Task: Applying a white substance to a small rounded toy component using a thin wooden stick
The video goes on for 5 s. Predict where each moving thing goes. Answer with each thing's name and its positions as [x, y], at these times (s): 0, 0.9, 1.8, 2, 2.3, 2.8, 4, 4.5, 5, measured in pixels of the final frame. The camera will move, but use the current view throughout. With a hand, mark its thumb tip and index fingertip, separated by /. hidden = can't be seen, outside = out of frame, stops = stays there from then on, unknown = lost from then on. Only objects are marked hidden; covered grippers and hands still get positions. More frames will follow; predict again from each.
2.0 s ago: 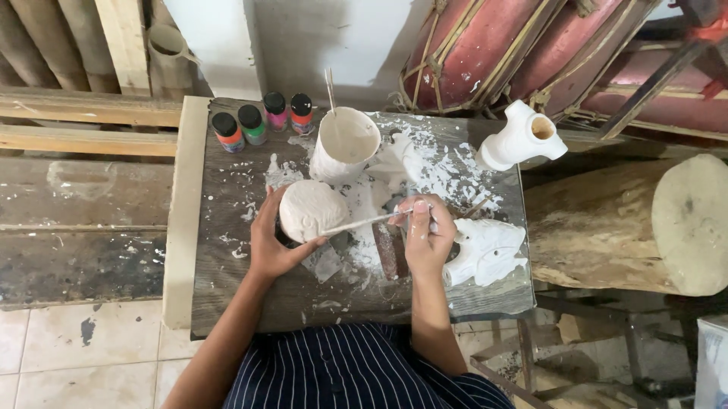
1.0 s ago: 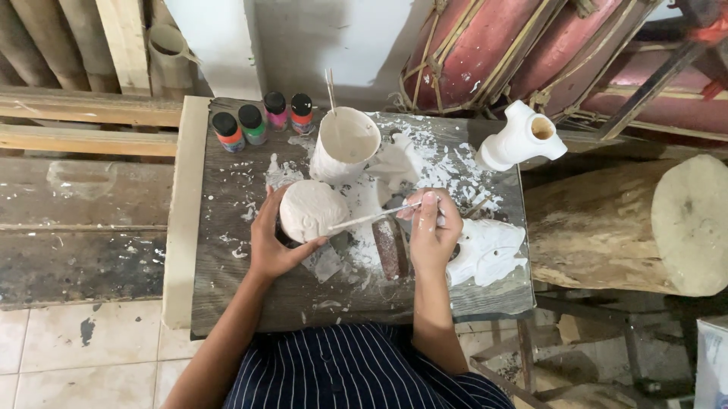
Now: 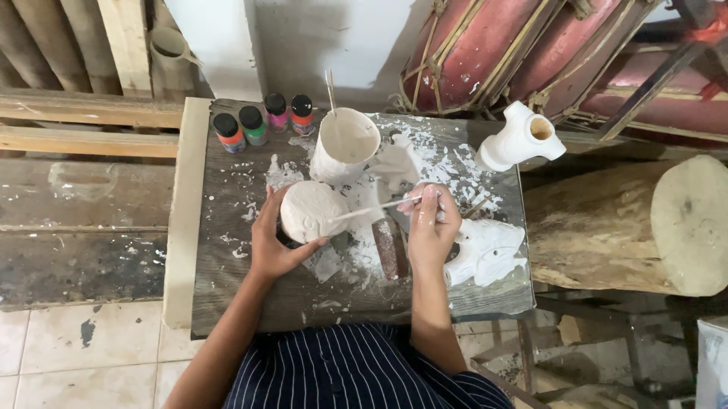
white rounded toy head: [314, 211] [313, 212] [309, 220] [302, 221] [298, 231] stops
thin white-coated stick: [381, 207] [373, 203] [400, 135] [364, 132] [376, 154] [396, 192] [356, 225] [355, 227] [358, 205]
left hand: [328, 240]/[295, 189] [329, 240]/[295, 188] [307, 255]/[302, 188] [292, 257]/[298, 190] [286, 266]/[298, 198] stops
right hand: [433, 187]/[413, 198] [421, 181]/[400, 194] [446, 123]/[428, 126] [367, 129]/[364, 126] [350, 137]/[346, 138] [461, 185]/[439, 187] [409, 203]/[392, 213] [409, 204]/[394, 214] [408, 190]/[391, 197]

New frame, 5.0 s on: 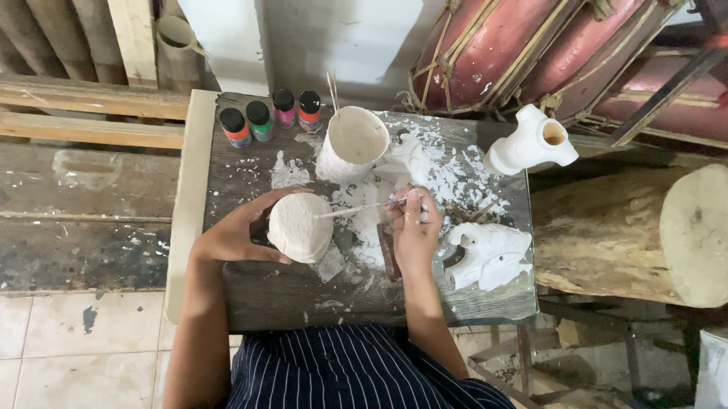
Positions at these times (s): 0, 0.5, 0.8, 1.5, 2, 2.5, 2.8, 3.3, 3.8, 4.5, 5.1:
white rounded toy head: [300, 227] [302, 226] [301, 227] [306, 225] [306, 225] [319, 225] [322, 225] [328, 225] [335, 225] [340, 225] [344, 227]
thin white-coated stick: [365, 207] [362, 198] [360, 200] [373, 207] [372, 214] [376, 211] [376, 213] [376, 202] [382, 210] [380, 228] [390, 204]
left hand: [287, 261]/[299, 194] [288, 261]/[302, 193] [290, 262]/[302, 193] [293, 260]/[304, 193] [295, 259]/[304, 192] [313, 263]/[319, 193] [322, 262]/[322, 195] [326, 262]/[325, 194] [336, 261]/[333, 193] [342, 262]/[335, 193] [345, 263]/[337, 195]
right hand: [416, 192]/[399, 199] [415, 185]/[395, 194] [406, 184]/[387, 194] [422, 187]/[403, 195] [426, 187]/[405, 199] [427, 187]/[410, 197] [428, 188]/[410, 199] [429, 188]/[408, 197] [431, 196]/[408, 206] [423, 210]/[402, 224] [432, 196]/[410, 206]

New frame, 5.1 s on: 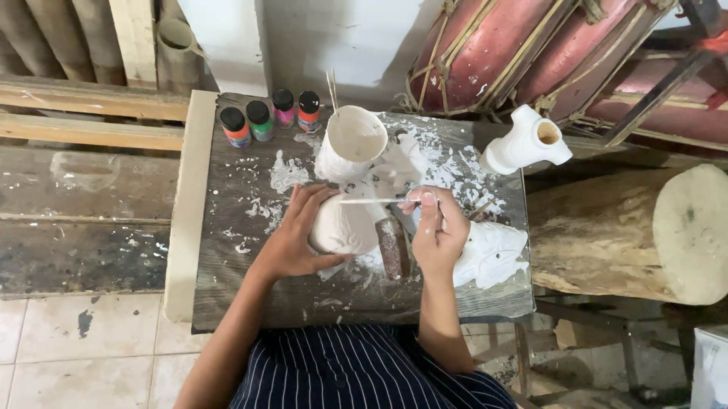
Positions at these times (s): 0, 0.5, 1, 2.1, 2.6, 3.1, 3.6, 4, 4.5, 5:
thin white-coated stick: [389, 201] [382, 227] [388, 221] [389, 197] [394, 194] [391, 202] [391, 207] [392, 204] [392, 214] [400, 208]
left hand: [345, 261]/[337, 194] [346, 260]/[336, 194] [345, 260]/[335, 192] [344, 260]/[335, 191] [343, 263]/[336, 194] [350, 270]/[339, 201] [351, 270]/[339, 204] [349, 271]/[339, 204] [346, 272]/[336, 206] [346, 276]/[337, 205]
right hand: [431, 192]/[408, 203] [419, 214]/[401, 225] [432, 202]/[411, 214] [444, 189]/[422, 196] [446, 188]/[425, 193] [435, 183]/[416, 196] [439, 186]/[418, 199] [439, 187]/[419, 197] [449, 200]/[427, 207] [456, 200]/[437, 204]

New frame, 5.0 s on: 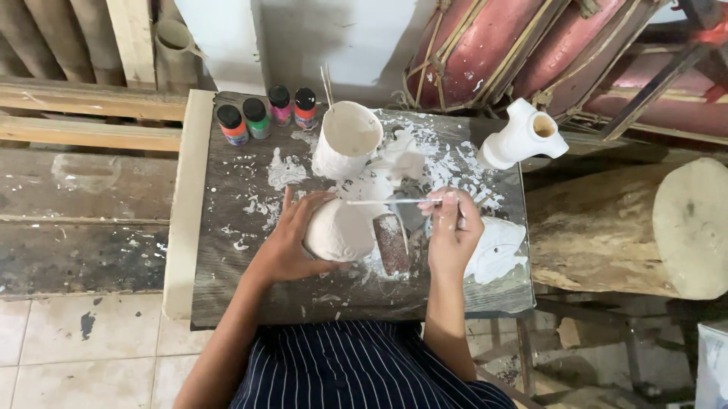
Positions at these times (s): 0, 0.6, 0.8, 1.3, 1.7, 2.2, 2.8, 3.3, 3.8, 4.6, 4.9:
white rounded toy head: [339, 231] [336, 234] [337, 235] [322, 225] [295, 208] [296, 202] [304, 199] stops
thin white-coated stick: [397, 201] [412, 187] [415, 180] [426, 157] [414, 140] [367, 132] [359, 137] [398, 144] [370, 221] [364, 218] [365, 216]
left hand: [343, 270]/[334, 199] [317, 273]/[333, 202] [326, 274]/[337, 203] [331, 262]/[295, 202] [326, 229]/[261, 198] [330, 216]/[263, 196] [336, 219]/[270, 190] [334, 223]/[276, 187] stops
right hand: [452, 193]/[434, 197] [473, 183]/[455, 185] [480, 177]/[462, 180] [494, 155]/[473, 159] [469, 138]/[447, 141] [371, 122]/[370, 119] [359, 131]/[356, 132] [441, 154]/[424, 147] [423, 221]/[403, 222] [415, 226]/[395, 226] [416, 222]/[396, 222]

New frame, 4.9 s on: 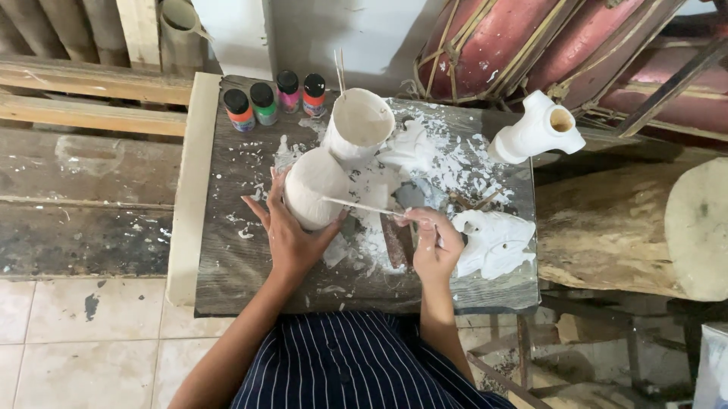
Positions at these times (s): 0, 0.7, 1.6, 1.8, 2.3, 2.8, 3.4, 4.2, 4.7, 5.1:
thin white-coated stick: [373, 209] [377, 218] [384, 202] [377, 211] [364, 207] [362, 218] [356, 225] [363, 226] [393, 189] [374, 126]
right hand: [425, 216]/[404, 216] [421, 210]/[402, 215] [434, 202]/[411, 205] [424, 203]/[401, 209] [417, 211]/[394, 210] [405, 225]/[387, 223] [395, 227]/[376, 225] [405, 223]/[386, 223] [456, 198]/[432, 199] [379, 117]/[375, 115]

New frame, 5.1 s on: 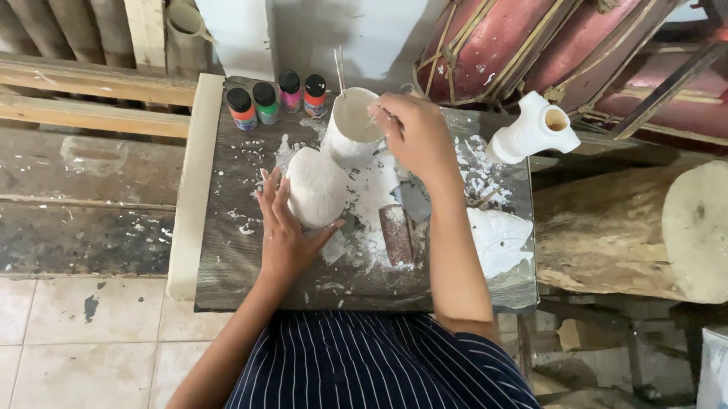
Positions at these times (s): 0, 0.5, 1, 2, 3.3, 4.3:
thin white-coated stick: [373, 120] [389, 121] [407, 122] [373, 197] [365, 206] [363, 197]
right hand: [378, 111]/[374, 110] [367, 118]/[358, 115] [458, 117]/[433, 118] [417, 198]/[396, 201] [410, 196]/[390, 202] [415, 207]/[391, 203]

